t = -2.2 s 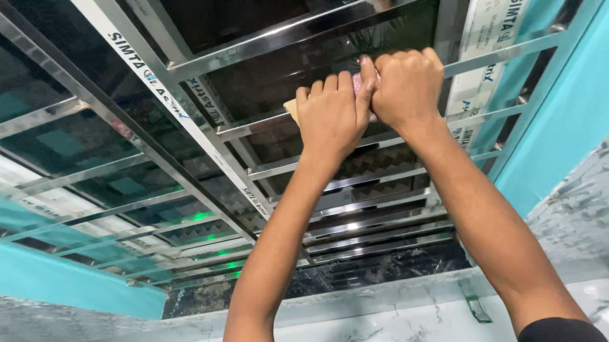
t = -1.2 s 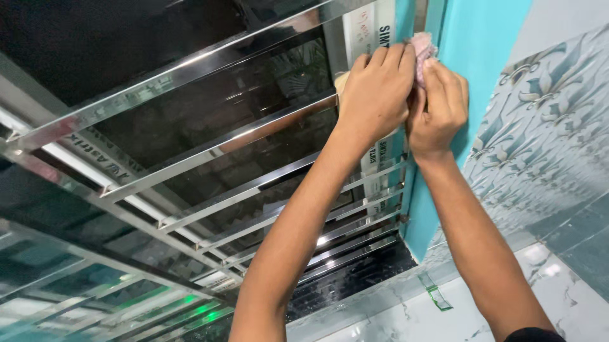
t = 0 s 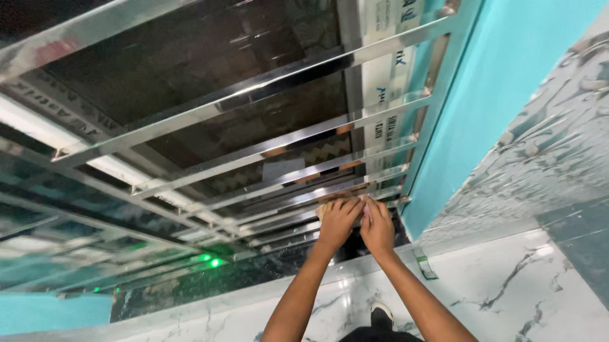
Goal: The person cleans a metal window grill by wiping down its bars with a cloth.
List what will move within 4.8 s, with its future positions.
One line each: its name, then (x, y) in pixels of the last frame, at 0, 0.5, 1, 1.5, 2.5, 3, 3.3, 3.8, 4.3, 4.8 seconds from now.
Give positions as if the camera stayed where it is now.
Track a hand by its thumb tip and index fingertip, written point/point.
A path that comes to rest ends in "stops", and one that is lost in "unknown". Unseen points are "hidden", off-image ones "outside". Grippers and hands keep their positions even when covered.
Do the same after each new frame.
pink and yellow patterned cloth: (362, 207) (318, 215) (225, 200) (240, 232) (232, 213) (293, 245) (297, 233) (313, 228) (290, 217) (285, 207)
left hand: (354, 216)/(362, 199) (313, 228)/(310, 210) (225, 212)/(201, 195) (245, 238)/(247, 220) (229, 230)/(216, 211) (278, 241)/(282, 229) (282, 229)/(290, 229) (275, 223)/(287, 221) (273, 205)/(275, 199) (282, 204)/(280, 200)
right hand: (366, 211)/(366, 198) (329, 224)/(324, 205) (246, 210)/(231, 194) (244, 240)/(238, 230) (248, 219)/(240, 204) (298, 240)/(302, 220) (307, 257)/(296, 211) (318, 207)/(319, 202) (294, 213)/(297, 196) (284, 210)/(284, 195)

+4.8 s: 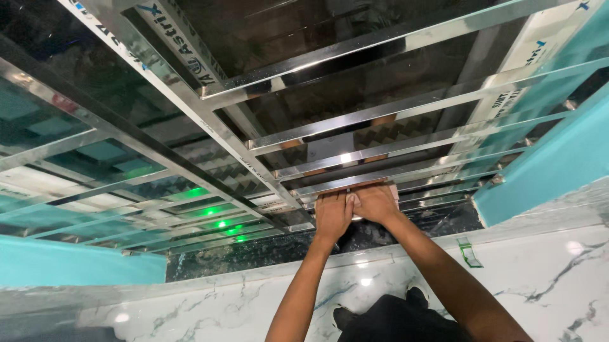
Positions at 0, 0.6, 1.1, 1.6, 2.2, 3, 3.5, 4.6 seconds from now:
pink and yellow patterned cloth: (353, 200) (392, 207) (458, 204) (462, 203) (431, 220) (351, 223) (296, 220) (277, 244)
left hand: (354, 199)/(348, 193) (382, 210)/(385, 194) (441, 218)/(459, 197) (448, 208)/(443, 196) (406, 225)/(419, 204) (337, 234)/(337, 215) (292, 226)/(288, 214) (274, 252)/(271, 242)
right hand: (351, 204)/(351, 186) (402, 207)/(393, 190) (468, 212)/(466, 200) (474, 208)/(476, 197) (436, 229)/(441, 222) (364, 228)/(359, 215) (305, 233)/(304, 225) (290, 249)/(290, 242)

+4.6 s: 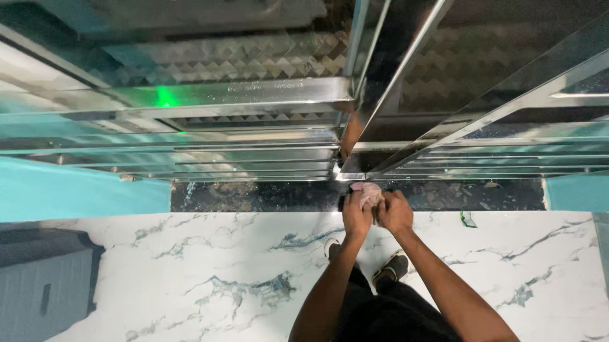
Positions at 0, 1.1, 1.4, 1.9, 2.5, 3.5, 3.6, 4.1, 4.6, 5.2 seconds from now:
pink and yellow patterned cloth: (367, 194) (403, 195) (497, 209) (544, 212) (469, 194) (500, 173) (506, 161) (569, 89) (439, 139) (584, 84)
left hand: (366, 201)/(363, 190) (404, 209)/(391, 186) (480, 229)/(482, 200) (520, 211)/(522, 204) (450, 199)/(448, 187) (485, 200)/(454, 142) (486, 188)/(456, 124) (555, 100)/(530, 43) (417, 120)/(426, 109) (531, 56)/(537, 21)
right hand: (382, 202)/(381, 194) (417, 204)/(414, 188) (510, 223)/(513, 206) (546, 216)/(563, 207) (487, 197)/(492, 188) (533, 202)/(534, 152) (538, 194)/(561, 132) (583, 84)/outside (443, 163)/(455, 138) outside

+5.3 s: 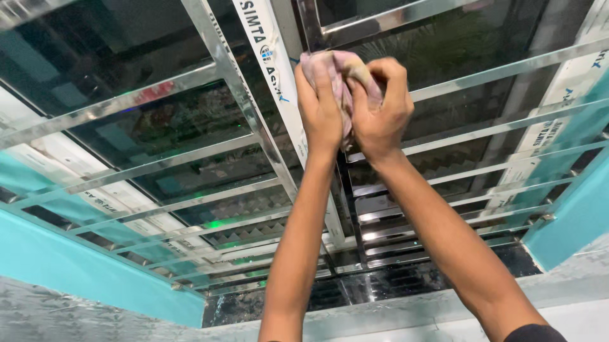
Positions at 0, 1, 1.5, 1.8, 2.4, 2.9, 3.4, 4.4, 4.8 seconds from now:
pink and yellow patterned cloth: (342, 81) (436, 67) outside outside outside (451, 2) outside outside (559, 188)
left hand: (317, 68)/(324, 58) (423, 55)/(412, 49) outside outside (496, 35)/outside (412, 20)/outside outside outside (558, 217)/(574, 197)
right hand: (361, 81)/(369, 68) (453, 59)/(451, 53) outside outside outside (475, 8)/outside outside outside (558, 214)/(571, 198)

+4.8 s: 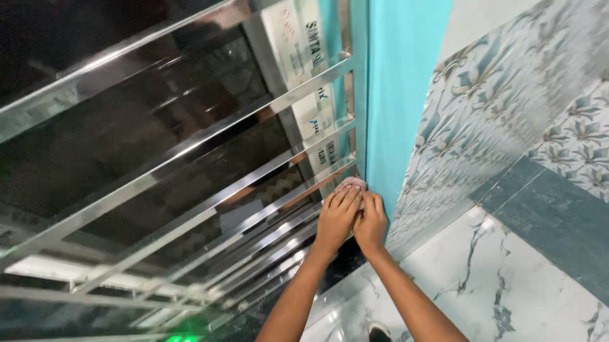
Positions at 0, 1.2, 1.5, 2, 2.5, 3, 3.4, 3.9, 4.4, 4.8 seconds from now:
pink and yellow patterned cloth: (352, 187) (294, 297) (279, 308) (246, 315) (231, 337) (207, 325) (183, 303) (166, 283) (198, 312) (181, 287)
left hand: (356, 210)/(360, 192) (275, 294)/(278, 289) (267, 329)/(277, 323) (253, 328)/(252, 311) outside/(216, 334) (194, 339)/(182, 326) (157, 304)/(152, 298) (156, 281)/(167, 268) (194, 304)/(207, 296) (174, 279)/(199, 274)
right hand: (361, 207)/(362, 193) (291, 276)/(286, 265) (284, 300)/(274, 292) (247, 311)/(253, 298) (246, 332)/(243, 322) (222, 319)/(217, 307) (189, 296)/(194, 281) (171, 284)/(169, 267) (186, 320)/(188, 305) (167, 298)/(172, 285)

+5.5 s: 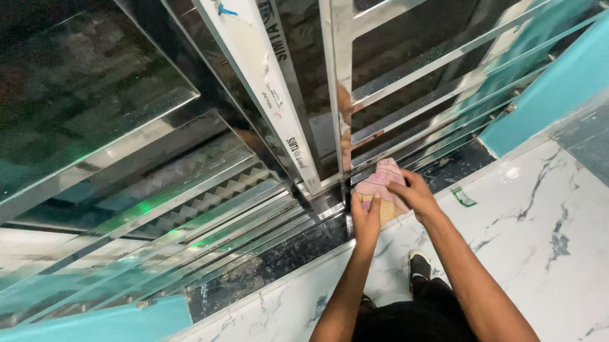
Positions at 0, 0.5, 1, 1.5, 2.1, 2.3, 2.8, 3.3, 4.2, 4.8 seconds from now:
pink and yellow patterned cloth: (383, 188) (417, 164) (466, 148) (520, 117) (515, 129) (504, 141) (509, 147) (462, 171) (368, 208) (354, 218)
left hand: (378, 195)/(368, 186) (419, 173)/(404, 154) (465, 160)/(447, 138) (516, 132)/(507, 105) (514, 150)/(530, 132) (497, 162)/(507, 136) (504, 159)/(498, 134) (450, 176)/(444, 160) (360, 217)/(353, 202) (350, 230)/(344, 213)
right hand: (386, 185)/(383, 175) (425, 158)/(422, 144) (478, 141)/(475, 135) (529, 117)/(532, 102) (518, 136)/(519, 125) (505, 139)/(506, 126) (516, 148)/(517, 132) (468, 171)/(472, 158) (374, 200)/(367, 193) (361, 214)/(353, 205)

